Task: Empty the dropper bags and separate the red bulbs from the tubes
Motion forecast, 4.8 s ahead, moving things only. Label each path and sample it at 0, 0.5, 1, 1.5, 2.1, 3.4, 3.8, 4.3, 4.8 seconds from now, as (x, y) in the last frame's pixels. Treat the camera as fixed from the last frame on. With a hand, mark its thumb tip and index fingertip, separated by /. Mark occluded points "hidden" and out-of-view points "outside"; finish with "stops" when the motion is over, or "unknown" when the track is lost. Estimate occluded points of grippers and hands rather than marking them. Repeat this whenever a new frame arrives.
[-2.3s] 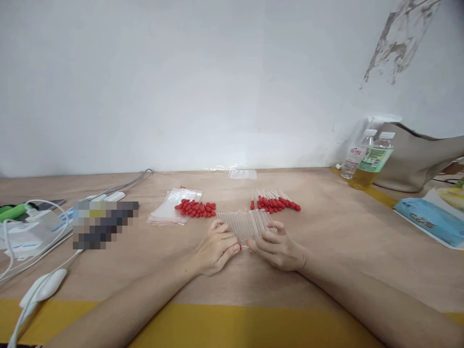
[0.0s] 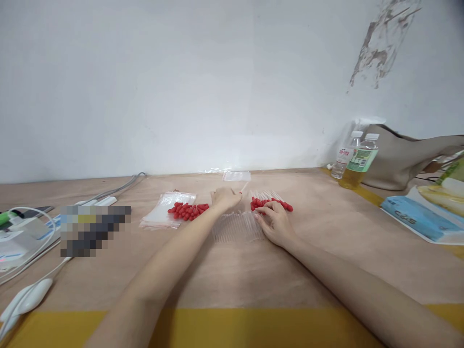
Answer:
dropper with red bulb: (241, 190) (232, 222) (233, 229) (238, 238) (224, 235) hidden hidden hidden hidden
dropper with red bulb: hidden hidden hidden hidden hidden hidden (260, 203) (257, 201) (242, 210)
left hand: (241, 195)/(237, 200) (224, 227)/(223, 226) (232, 231)/(236, 217) (239, 238)/(240, 235) (225, 235)/(226, 236) (205, 192)/(203, 196) (248, 251)/(246, 221) (243, 244)/(248, 222) (223, 229)/(229, 211)
right hand: (258, 215)/(256, 211) (250, 228)/(250, 205) (246, 232)/(238, 226) (250, 237)/(239, 234) (262, 234)/(247, 231) (239, 232)/(243, 220) (256, 204)/(257, 202) (255, 198)/(258, 202) (255, 215)/(248, 210)

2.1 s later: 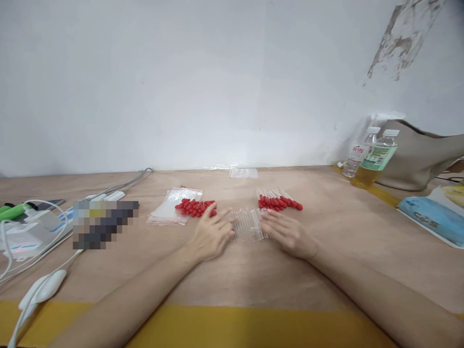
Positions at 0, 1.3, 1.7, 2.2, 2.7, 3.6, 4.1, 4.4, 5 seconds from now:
dropper with red bulb: hidden hidden (268, 200) (264, 198) (251, 208) (246, 236) (279, 209) (286, 216) (281, 219)
clear dropper tube: hidden hidden hidden hidden hidden (241, 235) (229, 218) (222, 219) hidden
left hand: (233, 232)/(234, 233) (212, 188)/(210, 193) (257, 249)/(254, 218) (251, 242)/(256, 220) (231, 226)/(237, 209) (239, 237)/(241, 237) (220, 224)/(227, 219) (217, 220)/(225, 215) (231, 239)/(232, 224)
right hand: (271, 233)/(256, 229) (248, 230)/(251, 218) (264, 202)/(264, 199) (263, 196)/(265, 200) (264, 213)/(257, 208) (252, 235)/(249, 236) (280, 209)/(275, 208) (290, 218)/(282, 212) (280, 221)/(279, 223)

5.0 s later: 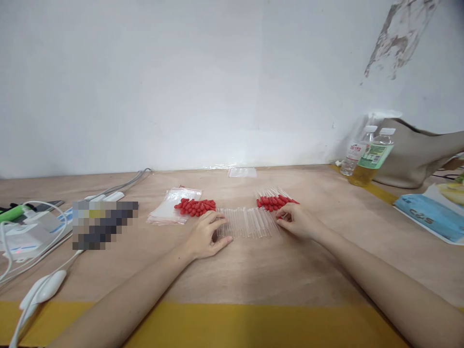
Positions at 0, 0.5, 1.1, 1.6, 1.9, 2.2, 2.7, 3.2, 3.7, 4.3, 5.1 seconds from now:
dropper with red bulb: hidden (281, 200) (274, 195) (246, 224) (244, 230) (245, 237) (247, 240) (294, 202) (283, 213) hidden hidden
dropper with red bulb: hidden hidden hidden hidden hidden hidden hidden hidden hidden (278, 200) (246, 223)
clear dropper tube: hidden hidden hidden hidden hidden hidden (242, 240) (216, 208) (219, 224) hidden hidden
left hand: (229, 237)/(231, 223) (227, 235)/(231, 222) (228, 227)/(234, 215) (236, 224)/(239, 223) (240, 230)/(243, 229) (239, 236)/(241, 238) (236, 241)/(238, 242) (209, 216)/(217, 205) (222, 226)/(223, 223) (226, 228)/(227, 224) (235, 225)/(240, 219)
right hand: (278, 220)/(277, 222) (279, 205)/(278, 202) (283, 196)/(278, 194) (256, 227)/(249, 220) (246, 234)/(244, 226) (251, 238)/(247, 235) (259, 241)/(246, 240) (293, 203)/(288, 204) (280, 212)/(284, 216) (274, 208)/(276, 207) (256, 224)/(250, 221)

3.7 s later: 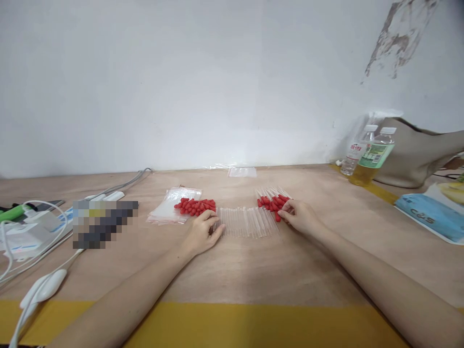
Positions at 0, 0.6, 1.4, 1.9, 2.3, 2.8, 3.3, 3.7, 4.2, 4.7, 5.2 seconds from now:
dropper with red bulb: hidden (278, 200) (246, 223) (243, 233) (245, 235) (281, 207) (294, 206) (288, 208) hidden hidden hidden
dropper with red bulb: hidden hidden hidden hidden hidden hidden hidden hidden (285, 197) (252, 211) (243, 230)
clear dropper tube: hidden hidden hidden hidden (242, 235) (219, 208) (216, 215) hidden hidden hidden hidden
left hand: (222, 226)/(222, 222) (225, 228)/(227, 224) (235, 224)/(240, 219) (237, 233)/(240, 232) (237, 236)/(239, 236) (211, 217)/(219, 208) (214, 215)/(219, 212) (225, 226)/(224, 211) (220, 219)/(222, 209) (230, 219)/(236, 208) (238, 229)/(239, 228)
right hand: (280, 212)/(284, 215) (274, 208)/(276, 207) (255, 223)/(250, 221) (247, 233)/(249, 234) (255, 233)/(244, 234) (280, 205)/(276, 205) (292, 210)/(292, 210) (288, 208)/(285, 212) (284, 196)/(284, 199) (263, 212)/(258, 211) (245, 232)/(245, 228)

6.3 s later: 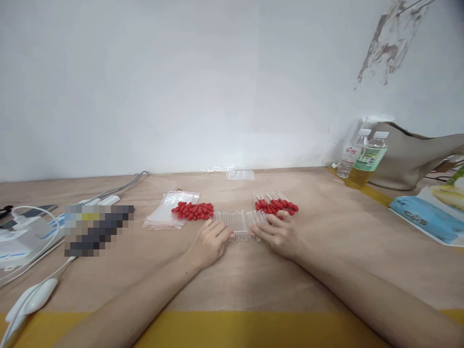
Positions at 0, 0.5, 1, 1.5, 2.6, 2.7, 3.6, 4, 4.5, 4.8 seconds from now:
dropper with red bulb: (245, 233) (295, 202) (287, 210) hidden hidden hidden hidden hidden hidden hidden
dropper with red bulb: hidden hidden hidden (281, 201) (244, 233) (244, 234) (294, 203) (282, 214) hidden hidden
clear dropper tube: (239, 233) (220, 214) (221, 226) hidden hidden hidden hidden hidden hidden hidden
clear dropper tube: hidden hidden hidden hidden hidden hidden (227, 208) (229, 219) hidden hidden
left hand: (228, 233)/(229, 235) (217, 218)/(224, 216) (228, 234)/(229, 229) (222, 225)/(225, 220) (238, 233)/(239, 233) (237, 234)/(238, 234) (222, 218)/(229, 209) (230, 227)/(233, 225) (230, 228)/(236, 217) (229, 229)/(239, 218)
right hand: (257, 229)/(252, 228) (291, 205)/(288, 200) (285, 210)/(284, 214) (277, 200)/(277, 203) (249, 234)/(250, 232) (250, 233)/(251, 231) (292, 204)/(288, 198) (280, 214)/(282, 216) (283, 206)/(281, 204) (280, 205)/(278, 207)

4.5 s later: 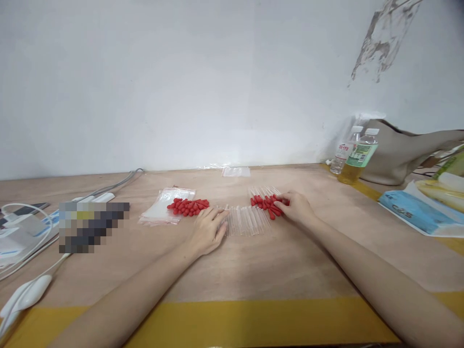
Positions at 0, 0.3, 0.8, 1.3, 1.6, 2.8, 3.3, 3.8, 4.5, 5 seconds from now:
dropper with red bulb: (278, 198) (276, 198) (268, 193) (243, 222) (241, 227) (270, 217) (282, 202) hidden hidden hidden
dropper with red bulb: hidden hidden hidden hidden hidden hidden hidden (275, 198) (276, 196) (242, 222)
left hand: (225, 223)/(231, 212) (224, 224)/(234, 213) (224, 222)/(230, 209) (233, 222)/(234, 221) (237, 227)/(239, 226) (218, 217)/(222, 218) (221, 214)/(229, 211) (234, 232)/(234, 219) (229, 229)/(232, 214) (231, 222)/(236, 218)
right hand: (277, 201)/(275, 200) (274, 200)/(272, 202) (274, 196)/(271, 196) (247, 227)/(245, 220) (241, 229)/(242, 227) (266, 210)/(262, 208) (281, 202)/(279, 197) (274, 200)/(275, 204) (274, 195)/(274, 197) (252, 224)/(246, 220)

